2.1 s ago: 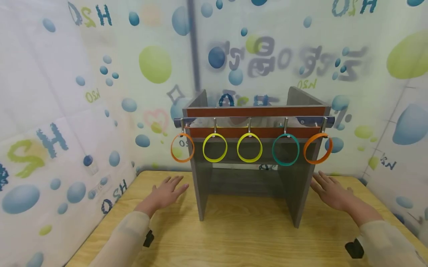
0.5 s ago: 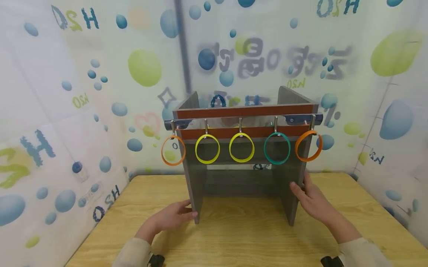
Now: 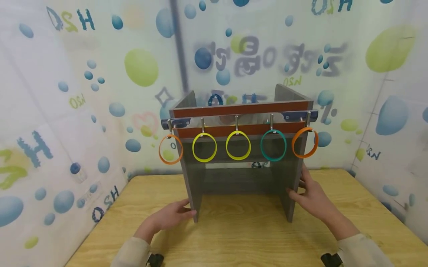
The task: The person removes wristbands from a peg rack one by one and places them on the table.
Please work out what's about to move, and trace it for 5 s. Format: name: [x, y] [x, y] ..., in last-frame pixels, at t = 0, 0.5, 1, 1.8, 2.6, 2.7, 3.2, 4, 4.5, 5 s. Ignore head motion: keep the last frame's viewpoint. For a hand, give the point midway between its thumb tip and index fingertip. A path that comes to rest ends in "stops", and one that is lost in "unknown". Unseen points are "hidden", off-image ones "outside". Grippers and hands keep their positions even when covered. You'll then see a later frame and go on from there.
orange wristband: [171, 150] [171, 150] [171, 150] [170, 150] [171, 146] [174, 149] [211, 186] [286, 222] [293, 242] [291, 245]
left hand: [193, 205] [192, 204] [172, 167] [167, 164] [166, 160] [171, 164] [205, 202] [275, 235] [280, 251] [279, 250]

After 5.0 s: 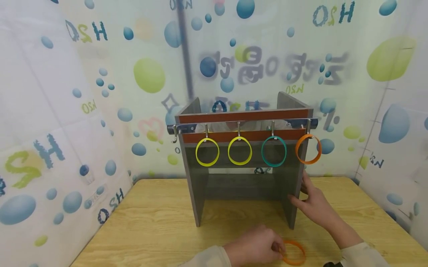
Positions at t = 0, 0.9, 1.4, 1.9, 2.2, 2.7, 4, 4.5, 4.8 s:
yellow wristband: [207, 153] [207, 153] [208, 152] [206, 151] [207, 150] [208, 149] [259, 221] [261, 244] [265, 240]
left hand: [281, 256] [251, 180] [211, 164] [202, 163] [200, 161] [198, 159] [247, 219] [252, 237] [254, 234]

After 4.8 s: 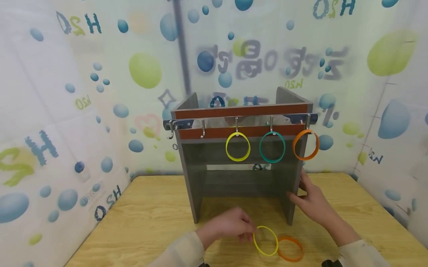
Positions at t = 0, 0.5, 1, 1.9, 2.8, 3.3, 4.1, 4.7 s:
yellow wristband: [265, 241] [265, 251] stops
yellow wristband: [238, 147] [238, 147] [238, 147] [238, 147] [235, 145] [229, 140] [232, 135] [239, 144]
left hand: [253, 235] [253, 243] [253, 239] [248, 189] [232, 155] [229, 151] [231, 146] [237, 155]

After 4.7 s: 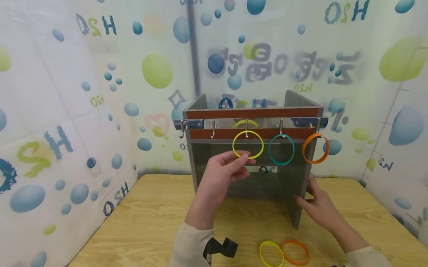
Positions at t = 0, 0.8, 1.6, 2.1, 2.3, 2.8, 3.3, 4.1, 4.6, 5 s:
yellow wristband: [248, 145] [246, 147] [238, 178] [239, 200] [238, 212] [243, 232] [245, 240] [247, 253] [248, 254] [251, 254]
left hand: [245, 156] [242, 158] [233, 185] [231, 205] [229, 215] [231, 229] [231, 236] [233, 247] [236, 249] [238, 246]

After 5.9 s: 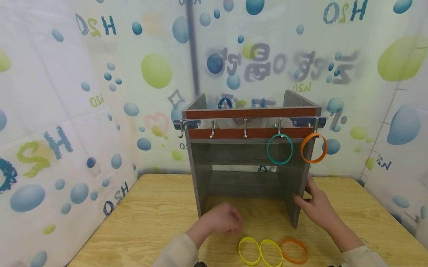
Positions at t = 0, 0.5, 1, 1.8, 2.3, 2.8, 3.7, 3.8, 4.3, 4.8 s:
teal wristband: [280, 149] [280, 149] [280, 149] [281, 150] [285, 145] [283, 143] [286, 149] [286, 148] [274, 160] [247, 180]
left hand: [238, 230] [258, 199] [273, 176] [277, 162] [277, 155] [275, 153] [275, 158] [276, 158] [263, 167] [237, 185]

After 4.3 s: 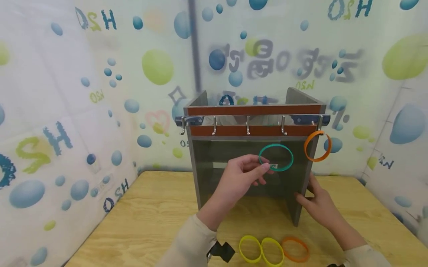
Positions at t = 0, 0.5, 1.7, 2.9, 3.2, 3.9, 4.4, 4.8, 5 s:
teal wristband: [276, 158] [249, 178] [229, 239] [230, 245] [229, 247] stops
left hand: [266, 166] [239, 183] [220, 235] [223, 241] [223, 241] [223, 233] [233, 223] [251, 210] [264, 202]

